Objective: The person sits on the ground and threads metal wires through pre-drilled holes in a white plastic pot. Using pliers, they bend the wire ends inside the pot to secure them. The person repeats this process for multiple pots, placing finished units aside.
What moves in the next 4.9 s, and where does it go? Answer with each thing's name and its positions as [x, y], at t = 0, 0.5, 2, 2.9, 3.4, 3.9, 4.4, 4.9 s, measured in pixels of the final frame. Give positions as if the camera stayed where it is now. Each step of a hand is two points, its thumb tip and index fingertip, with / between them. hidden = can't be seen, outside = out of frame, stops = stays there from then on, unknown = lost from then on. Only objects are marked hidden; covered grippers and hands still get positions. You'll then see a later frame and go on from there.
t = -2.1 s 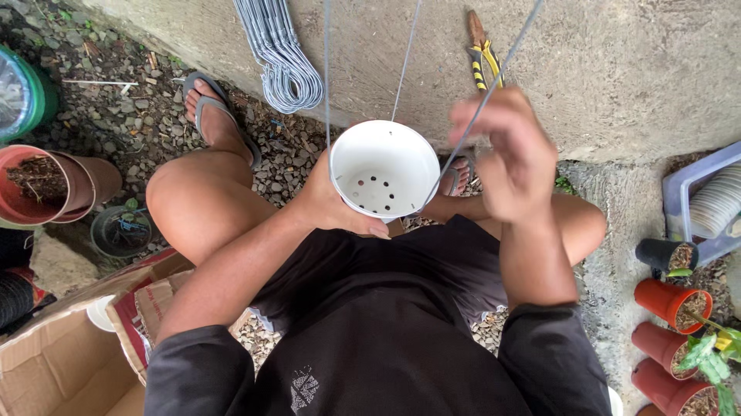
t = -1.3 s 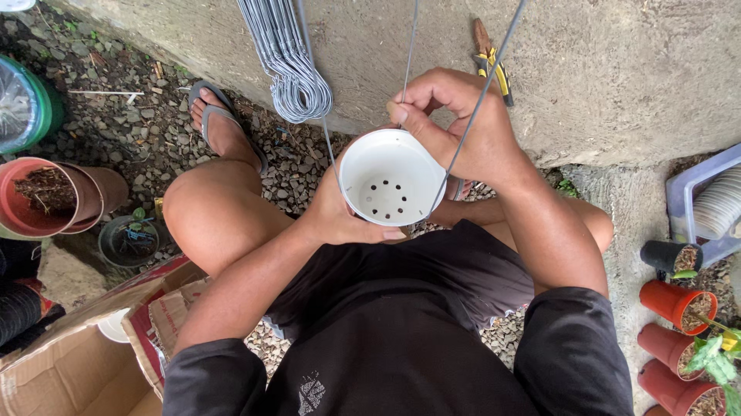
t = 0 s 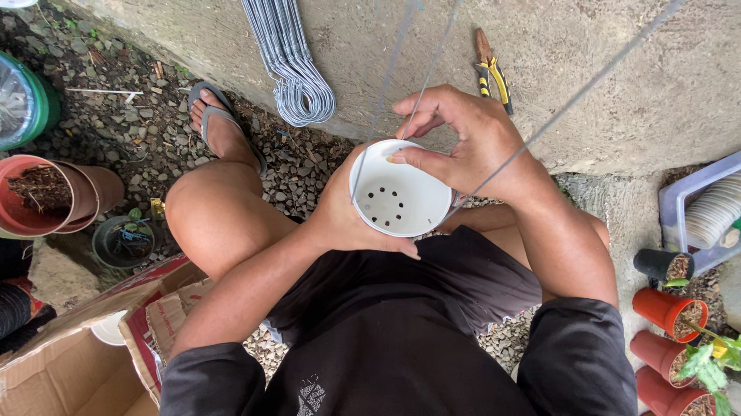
white plastic pot: [401, 188] [399, 191] [404, 144] [358, 93] [358, 97] [361, 143] [380, 163] [386, 166]
three-strand wire hanger: [433, 66] [442, 74] [420, 19] outside outside [348, 55] [386, 65] [418, 75]
rusty pliers with yellow and black handles: [489, 69] [489, 69] [501, 65] [448, 52] [463, 48] [484, 93] [466, 119] [445, 119]
left hand: [409, 252]/[398, 149] [405, 246]/[403, 157] [421, 195]/[404, 115] [394, 125]/[311, 65] [386, 131]/[318, 67] [388, 185]/[345, 112] [400, 207]/[371, 131] [400, 211]/[379, 129]
right hand: [396, 156]/[408, 117] [397, 165]/[416, 133] [491, 81]/[474, 86] [437, 88]/[416, 78] [437, 83]/[431, 78] [486, 115]/[464, 140] [505, 142]/[467, 115] [487, 126]/[464, 103]

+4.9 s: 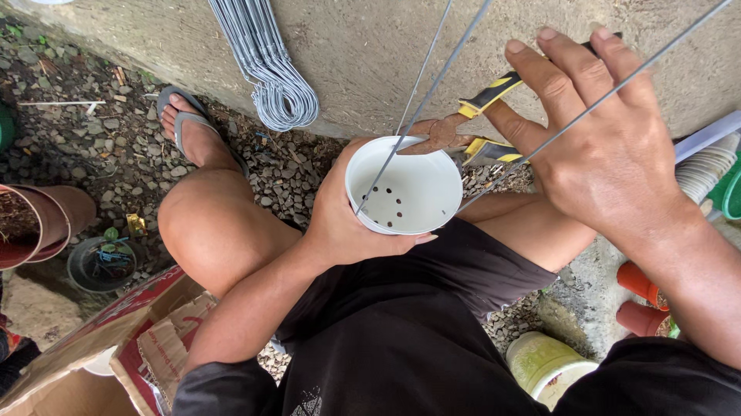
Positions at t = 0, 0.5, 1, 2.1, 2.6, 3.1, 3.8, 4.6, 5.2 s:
three-strand wire hanger: [440, 75] [447, 79] [452, 83] [462, 84] [466, 83] [469, 79] [469, 81] [455, 79] [473, 85]
rusty pliers with yellow and black handles: [475, 127] [478, 133] [480, 138] [482, 149] [479, 151] [480, 149] [478, 151] stops
left hand: [424, 237]/[394, 143] [425, 238]/[403, 147] [427, 242]/[408, 148] [420, 248]/[409, 158] [422, 245]/[411, 156] [427, 241]/[414, 154] [428, 242]/[413, 157] [428, 242]/[412, 161] [429, 244]/[403, 161]
right hand: [529, 133]/[498, 106] [524, 150]/[493, 113] [525, 151]/[497, 121] [513, 167]/[494, 139] [510, 170]/[492, 143] [507, 165]/[491, 143] [513, 171]/[485, 146] [503, 176]/[484, 148] [507, 173]/[486, 152]

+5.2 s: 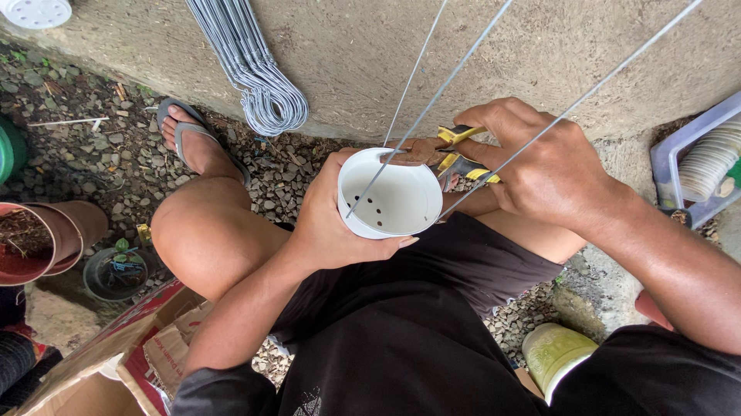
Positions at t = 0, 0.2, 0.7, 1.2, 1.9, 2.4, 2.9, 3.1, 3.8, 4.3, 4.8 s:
white plastic pot: [390, 193] [390, 194] [390, 198] [389, 201] [394, 206] [397, 205] [399, 208] [397, 209] [397, 210] [404, 216] [402, 218]
three-strand wire hanger: [442, 81] [432, 81] [437, 84] [431, 87] [445, 89] [441, 88] [437, 89] [426, 92] [437, 92] [469, 104] [469, 106]
rusty pliers with yellow and black handles: [454, 149] [452, 149] [453, 154] [451, 157] [456, 160] [460, 158] [466, 152] [463, 155] [483, 157] [472, 167] [466, 172]
left hand: [408, 242]/[378, 160] [408, 241]/[374, 161] [406, 244]/[371, 164] [407, 246]/[371, 170] [412, 251]/[376, 172] [415, 253]/[379, 171] [413, 260]/[394, 172] [410, 261]/[392, 174] [406, 266]/[394, 180] [412, 270]/[403, 185] [410, 272]/[400, 188]
right hand: [487, 167]/[463, 147] [484, 167]/[463, 147] [482, 178]/[470, 158] [468, 197]/[458, 157] [488, 179]/[468, 165] [488, 187]/[478, 165] [500, 160]/[479, 148] [500, 160]/[476, 147] [534, 182]/[496, 159] [505, 182]/[484, 163] [504, 186]/[482, 170]

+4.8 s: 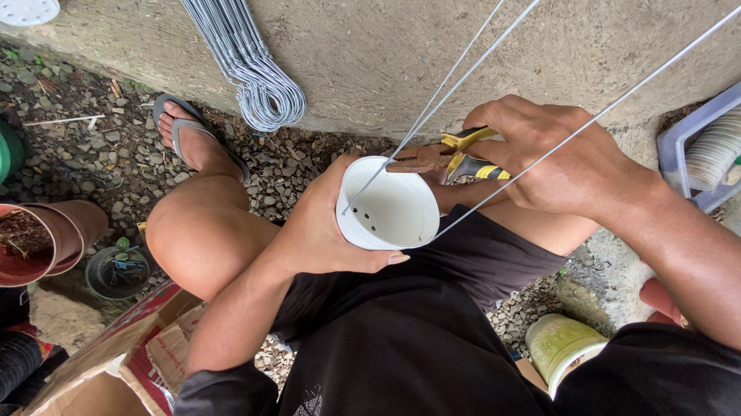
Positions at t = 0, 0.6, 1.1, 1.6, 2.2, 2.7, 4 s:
three-strand wire hanger: [454, 81] [445, 100] [448, 104] [477, 126] [484, 124] [491, 122] [479, 119]
left hand: [397, 260]/[384, 172] [398, 261]/[384, 173] [398, 260]/[382, 176] [403, 257]/[382, 173] [405, 256]/[382, 161] [405, 257]/[385, 162] [400, 260]/[389, 151]
right hand: [497, 169]/[473, 152] [467, 194]/[472, 159] [478, 182]/[466, 158] [479, 180]/[469, 151] [464, 190]/[467, 148] stops

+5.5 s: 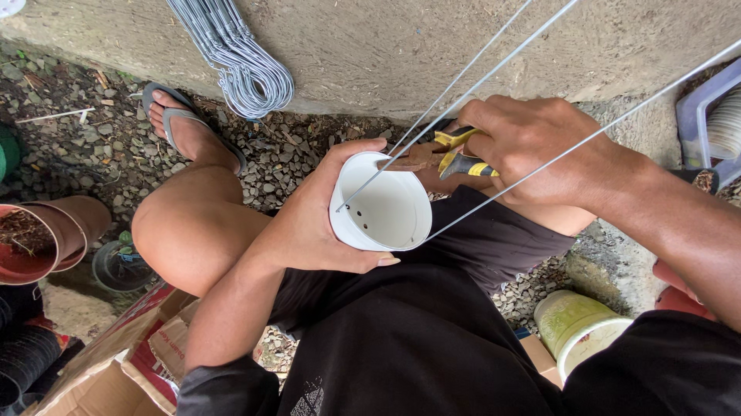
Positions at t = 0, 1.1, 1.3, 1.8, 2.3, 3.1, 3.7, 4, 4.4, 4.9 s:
white plastic pot: [381, 202] [383, 206] [381, 205] [369, 149] [374, 116] [365, 122] [371, 166] [368, 165] [367, 169] [367, 150]
three-strand wire hanger: [472, 83] [491, 91] [475, 89] [444, 32] outside outside outside outside outside outside
rusty pliers with yellow and black handles: [449, 151] [454, 151] [451, 147] [453, 98] [429, 51] [466, 92] [412, 30] [419, 23] [420, 24] [442, 36]
left hand: [386, 261]/[379, 144] [388, 264]/[379, 145] [388, 263]/[378, 142] [406, 205]/[281, 86] [405, 162]/[273, 92] [393, 183]/[301, 77] [381, 228]/[361, 113] [376, 229]/[358, 112] [381, 229]/[360, 105] [371, 216]/[333, 103]
right hand: [481, 170]/[469, 142] [483, 177]/[468, 143] [489, 174]/[471, 143] [449, 148]/[437, 136] [445, 87]/[414, 95] [423, 137]/[414, 116] [387, 92]/[364, 93] [394, 88]/[368, 102] [385, 88]/[369, 105] [428, 89]/[386, 81]

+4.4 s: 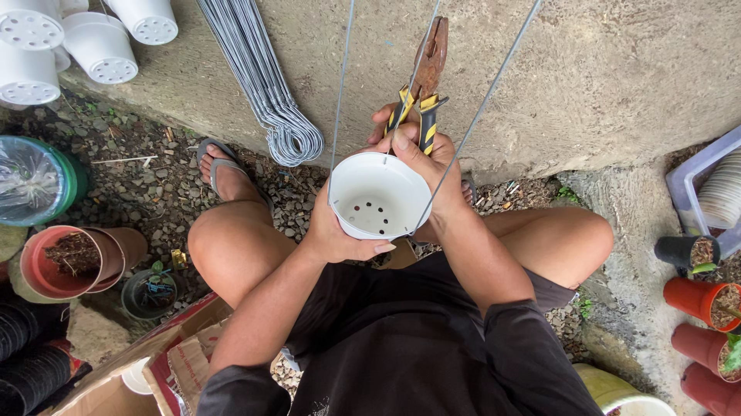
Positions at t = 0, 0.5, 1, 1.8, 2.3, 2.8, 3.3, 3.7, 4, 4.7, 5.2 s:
white plastic pot: [380, 196] [381, 185] [371, 168] [345, 178] [361, 174] [358, 182] [376, 181] [385, 196] [384, 199] [382, 200] [362, 220]
three-strand wire hanger: [412, 75] [421, 65] [447, 74] [332, 73] [348, 68] [364, 70] [534, 105] [534, 174] [533, 179] [527, 168] [491, 212]
rusty pliers with yellow and black handles: [421, 96] [438, 105] [463, 146] [488, 120] [462, 123] [432, 92] [411, 95] stops
left hand: [389, 244]/[378, 150] [381, 238]/[357, 148] [389, 229]/[337, 126] [379, 222]/[334, 141] [394, 221]/[346, 137] [387, 227]/[347, 148] [399, 226]/[356, 143] [404, 230]/[371, 156] [400, 234]/[370, 160] [406, 239]/[359, 160] [381, 216]/[349, 180]
right hand: [397, 138]/[384, 151] [429, 141]/[398, 136] [422, 166]/[412, 148] [474, 146]/[443, 151] [433, 151]/[423, 147] [424, 109]/[437, 103] [389, 82]/[405, 72] [394, 159]/[382, 144] [388, 164]/[378, 150] [380, 162]/[370, 149] [378, 194]/[366, 175]

